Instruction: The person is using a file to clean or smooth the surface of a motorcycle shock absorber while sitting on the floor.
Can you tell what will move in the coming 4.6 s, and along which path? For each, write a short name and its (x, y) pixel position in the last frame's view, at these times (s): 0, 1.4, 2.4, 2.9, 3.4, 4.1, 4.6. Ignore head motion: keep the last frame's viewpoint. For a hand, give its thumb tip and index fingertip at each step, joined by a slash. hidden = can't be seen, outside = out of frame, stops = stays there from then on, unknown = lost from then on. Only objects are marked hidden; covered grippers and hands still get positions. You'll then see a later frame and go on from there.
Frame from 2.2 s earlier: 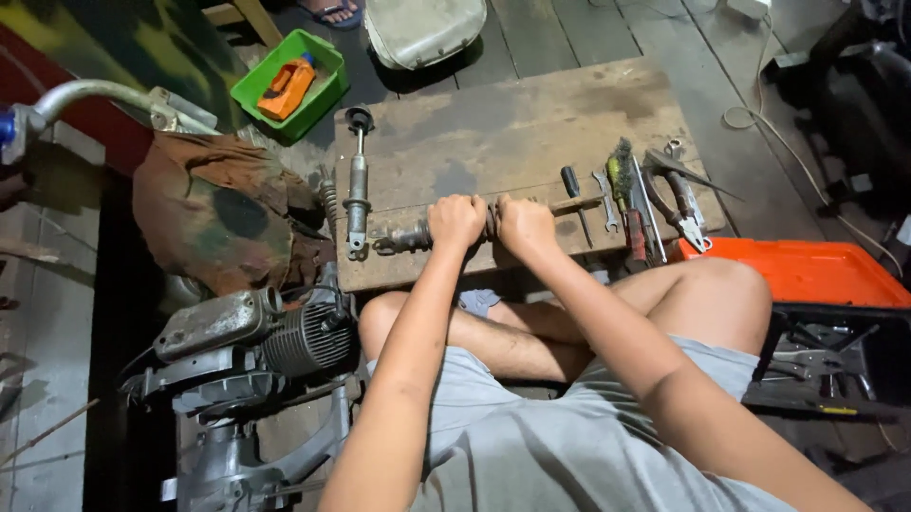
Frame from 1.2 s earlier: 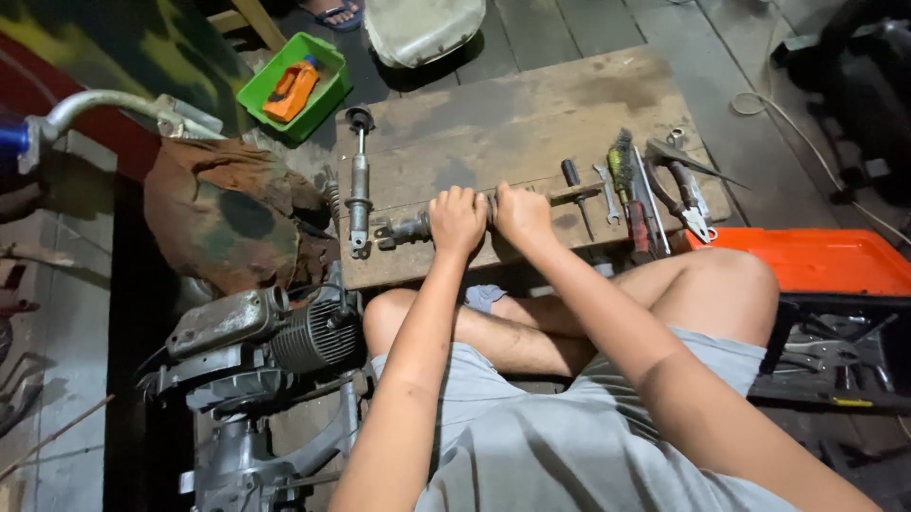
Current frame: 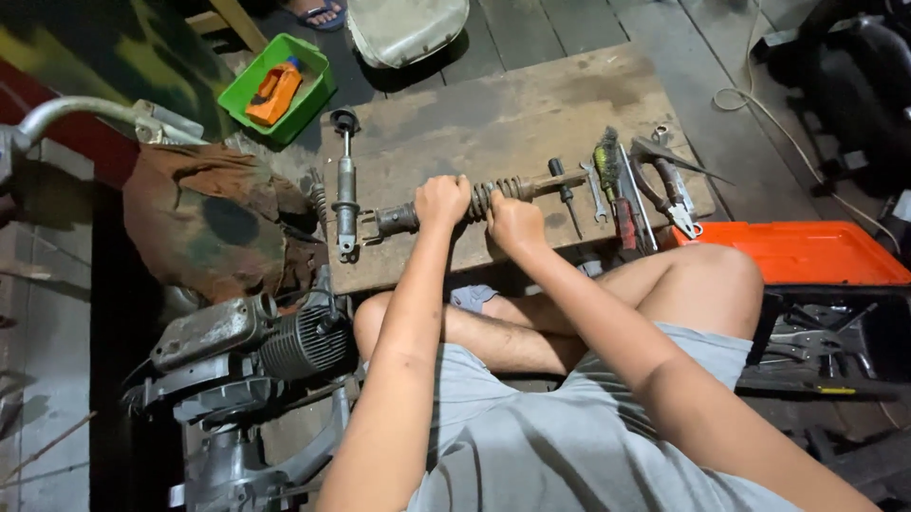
rusty shock absorber with coil spring: (474, 201) (473, 207) (474, 222) stops
left hand: (460, 182)/(455, 193) (461, 187)/(454, 196) (462, 202)/(455, 213) stops

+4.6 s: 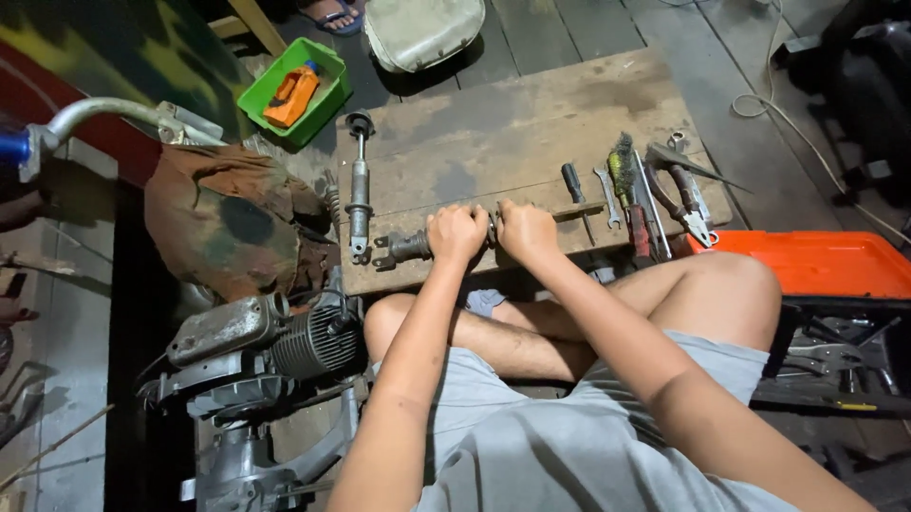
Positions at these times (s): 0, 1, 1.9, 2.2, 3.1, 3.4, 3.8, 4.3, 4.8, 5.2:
right hand: (506, 219)/(509, 216) (507, 220)/(510, 220) (494, 217)/(502, 219) (489, 219)/(499, 223) (487, 216)/(495, 220) (494, 226)/(500, 226) stops

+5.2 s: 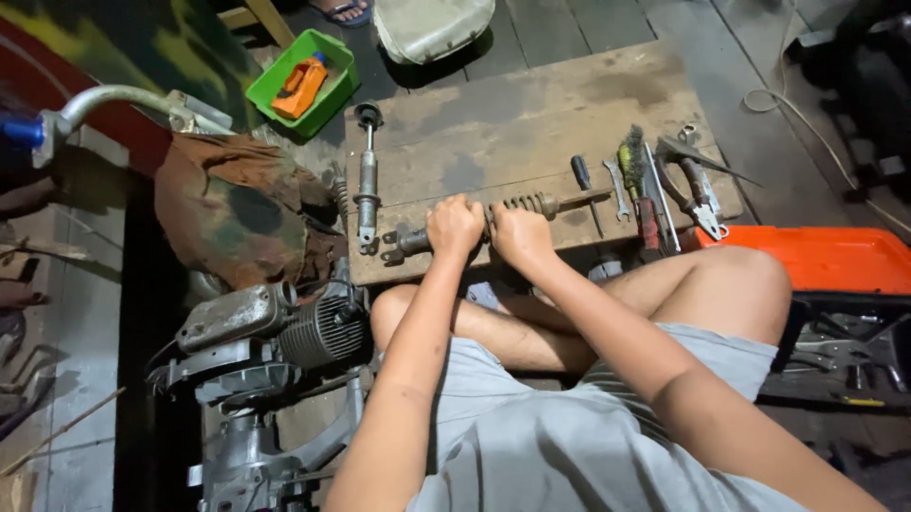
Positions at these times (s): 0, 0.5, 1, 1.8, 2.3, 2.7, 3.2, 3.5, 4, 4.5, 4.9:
right hand: (495, 219)/(502, 221) (496, 213)/(503, 220) (498, 216)/(503, 217) (491, 211)/(500, 214) (501, 230)/(505, 221) (501, 232)/(506, 226) (503, 217)/(511, 218) (481, 227)/(498, 226) (478, 212)/(479, 203) (492, 220)/(491, 211) (488, 210)/(489, 200)

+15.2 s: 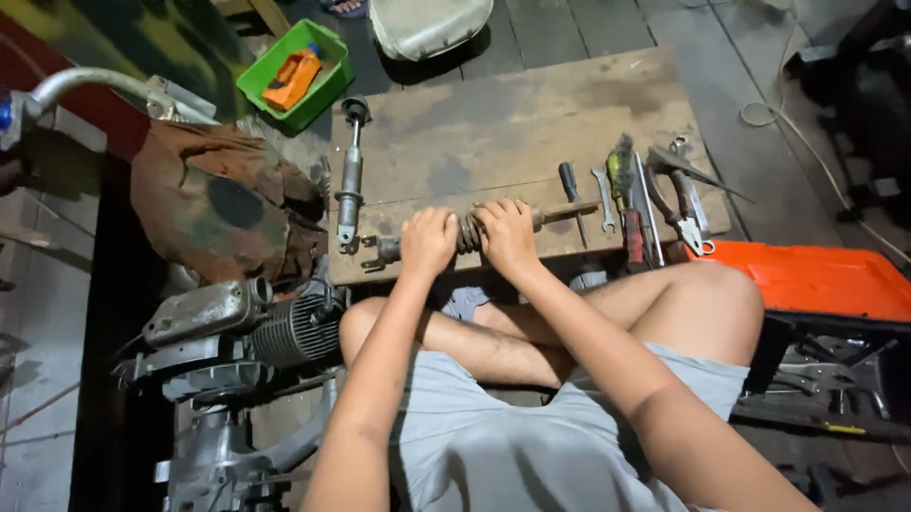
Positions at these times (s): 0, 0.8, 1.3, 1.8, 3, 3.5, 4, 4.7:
rusty shock absorber with coil spring: (477, 230) (486, 224) (487, 221) (493, 223) (489, 219) stops
left hand: (454, 217)/(449, 220) (440, 216)/(434, 226) stops

